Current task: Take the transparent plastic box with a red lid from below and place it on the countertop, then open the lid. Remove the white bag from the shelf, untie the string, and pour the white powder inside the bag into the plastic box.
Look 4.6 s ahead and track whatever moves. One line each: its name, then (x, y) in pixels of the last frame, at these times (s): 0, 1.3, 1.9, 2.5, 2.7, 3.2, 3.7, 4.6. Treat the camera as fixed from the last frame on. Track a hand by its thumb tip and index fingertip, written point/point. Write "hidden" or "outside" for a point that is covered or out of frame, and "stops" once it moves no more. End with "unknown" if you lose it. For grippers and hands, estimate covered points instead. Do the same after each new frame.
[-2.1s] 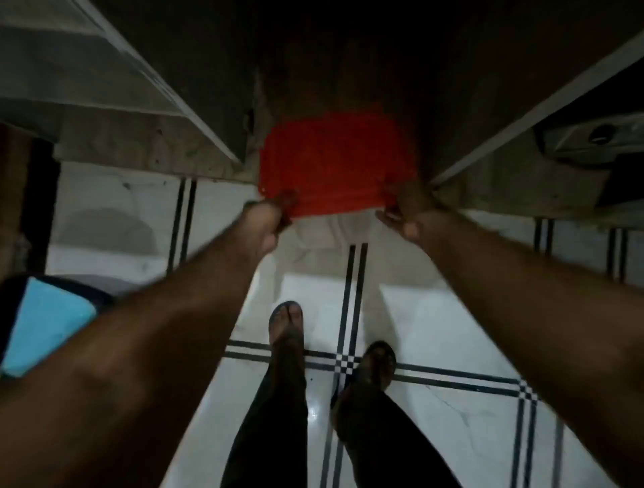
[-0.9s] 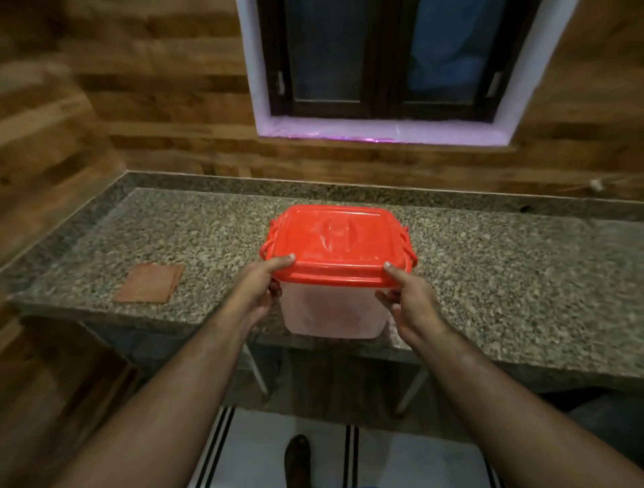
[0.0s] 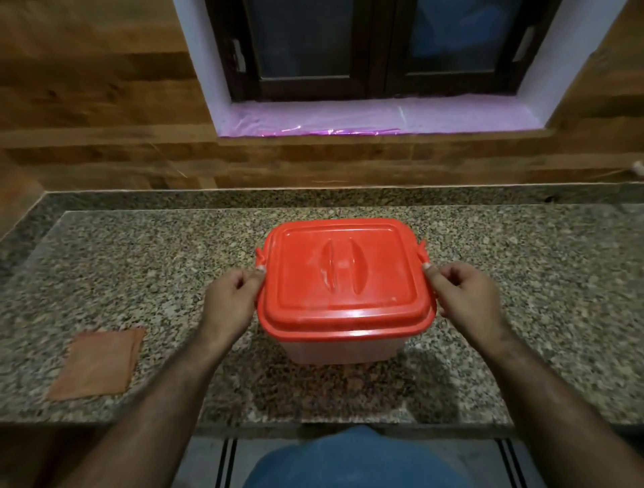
transparent plastic box: (344, 317) (344, 317) (344, 317) (349, 291) (348, 290) (344, 293) (347, 302) (347, 302)
red plastic lid: (344, 275) (343, 275) (380, 189) (463, 208) (466, 249) (464, 285) (437, 304) (437, 304)
left hand: (259, 264)/(255, 293) (278, 271)/(273, 269) (247, 243)/(224, 220) (406, 333)/(372, 345) (406, 334)/(372, 346) (408, 334)/(377, 348) (339, 289)/(332, 292) outside
right hand: (426, 263)/(433, 286) (394, 281)/(422, 265) (448, 207)/(450, 184) (466, 251)/(470, 229) (459, 290)/(452, 270) (445, 337)/(446, 322) (391, 200)/(388, 203) outside

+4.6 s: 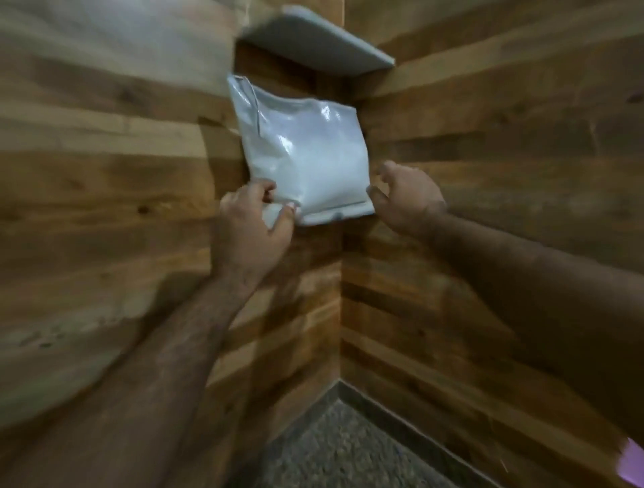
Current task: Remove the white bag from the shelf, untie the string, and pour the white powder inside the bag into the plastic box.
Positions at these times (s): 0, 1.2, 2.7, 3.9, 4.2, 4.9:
white plastic bag: (305, 153) (373, 188) hidden hidden hidden outside
left hand: (291, 206)/(274, 188) (323, 58)/(318, 101) unknown
right hand: (368, 188)/(374, 176) (432, 116)/(420, 118) unknown

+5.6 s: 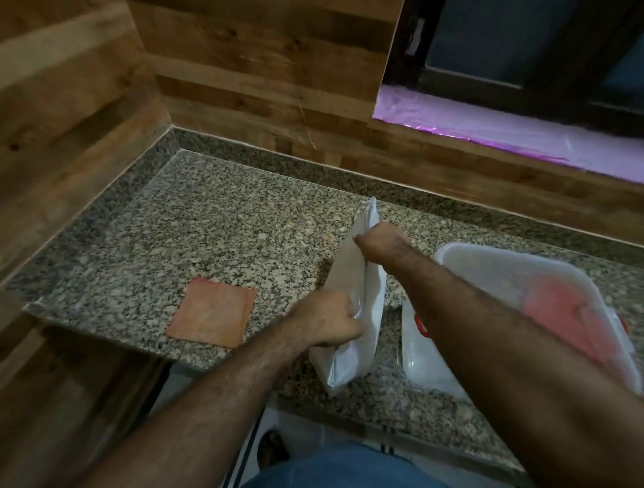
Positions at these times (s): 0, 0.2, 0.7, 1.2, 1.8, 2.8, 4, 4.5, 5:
white plastic bag: (354, 297) (353, 296) (394, 209) (539, 163) (587, 184) (573, 249) (581, 285) (558, 270) (531, 270)
left hand: (360, 326)/(338, 332) (355, 323)/(336, 324) (318, 118)/(294, 166) (374, 47)/(344, 97) outside outside/(629, 87) outside (573, 162)/(515, 214) (396, 242)/(399, 275)
right hand: (354, 237)/(369, 246) (356, 226)/(371, 245) (407, 70)/(423, 124) outside outside outside/(624, 218) outside outside outside/(639, 222)

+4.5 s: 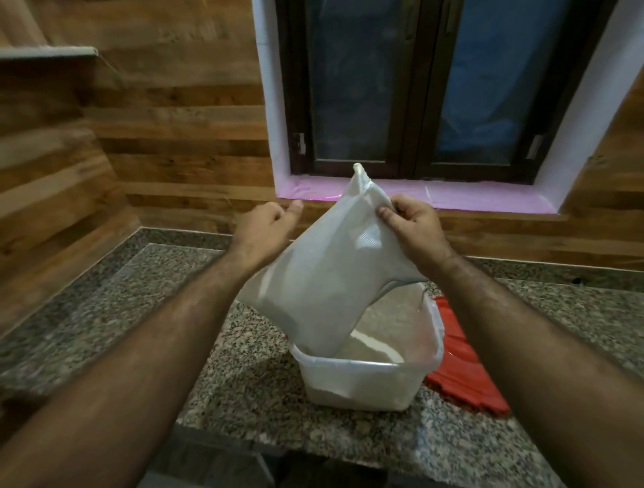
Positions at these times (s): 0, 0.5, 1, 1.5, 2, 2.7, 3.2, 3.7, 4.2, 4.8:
white plastic bag: (332, 267) (335, 274) (349, 280) (346, 277) (359, 281) (346, 292) (350, 292) (351, 284) stops
left hand: (299, 198)/(287, 233) (247, 270)/(254, 295) (252, 259)/(253, 278) (252, 231)/(249, 251) (284, 202)/(275, 225) (282, 202)/(267, 226) (291, 200)/(276, 225) (307, 214)/(302, 208) (300, 210)/(286, 220) (347, 248)/(324, 196)
right hand: (377, 206)/(374, 212) (393, 223)/(384, 229) (418, 239)/(405, 248) (423, 248)/(407, 249) (463, 240)/(450, 243) (345, 253)/(357, 243) (352, 234)/(366, 241) (365, 236)/(381, 238) (365, 240)/(383, 242) (363, 231)/(382, 235)

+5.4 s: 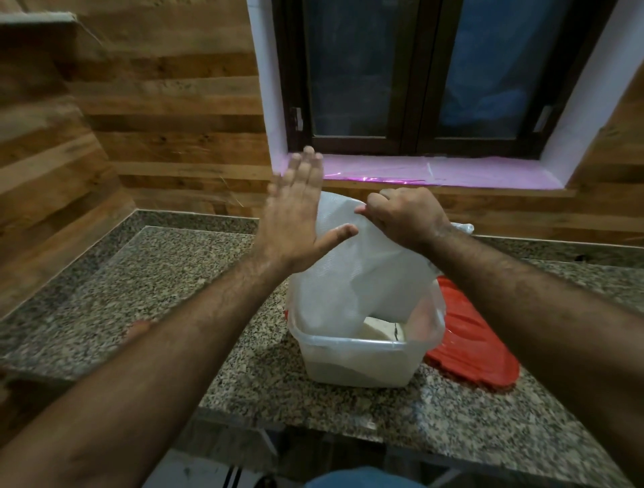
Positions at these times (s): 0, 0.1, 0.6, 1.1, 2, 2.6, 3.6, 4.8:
white plastic bag: (360, 264) (360, 262) (358, 271) (357, 273) (347, 250) (346, 249) (300, 213) (214, 288)
left hand: (356, 221)/(318, 159) (356, 229)/(325, 170) (356, 239)/(328, 179) (353, 249)/(328, 219) (321, 198)/(284, 202) (351, 189)/(323, 198) (257, 149)/(248, 187) (188, 255)/(186, 271)
right hand: (363, 212)/(382, 215) (363, 212)/(383, 215) (358, 218)/(376, 219) (352, 227)/(369, 221) (452, 206)/(423, 222) (454, 190)/(425, 205) (360, 221)/(356, 220) (244, 253)/(257, 250)

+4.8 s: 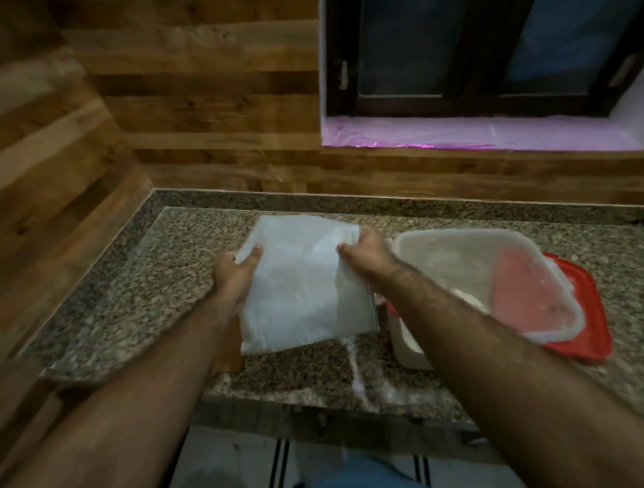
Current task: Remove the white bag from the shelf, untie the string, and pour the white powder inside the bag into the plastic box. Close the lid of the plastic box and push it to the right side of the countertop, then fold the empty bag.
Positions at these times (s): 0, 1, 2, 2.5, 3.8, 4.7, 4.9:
transparent plastic box: (478, 292) (478, 292) (464, 288) (460, 287) (486, 326) stops
red plastic lid: (553, 304) (553, 304) (553, 304) (543, 302) (458, 236) (454, 280) (454, 278)
white plastic bag: (304, 282) (306, 315) (329, 321) stops
left hand: (260, 244)/(257, 262) (298, 335)/(287, 304) (548, 335)/(508, 311) (515, 348)/(480, 317) (412, 209)/(416, 212) (433, 268)/(424, 278) (442, 272)/(419, 283)
right hand: (335, 241)/(342, 235) (306, 341)/(320, 311) (577, 290)/(564, 284) (531, 353)/(528, 342) (585, 213)/(558, 211) (532, 270)/(521, 268) (536, 274)/(519, 276)

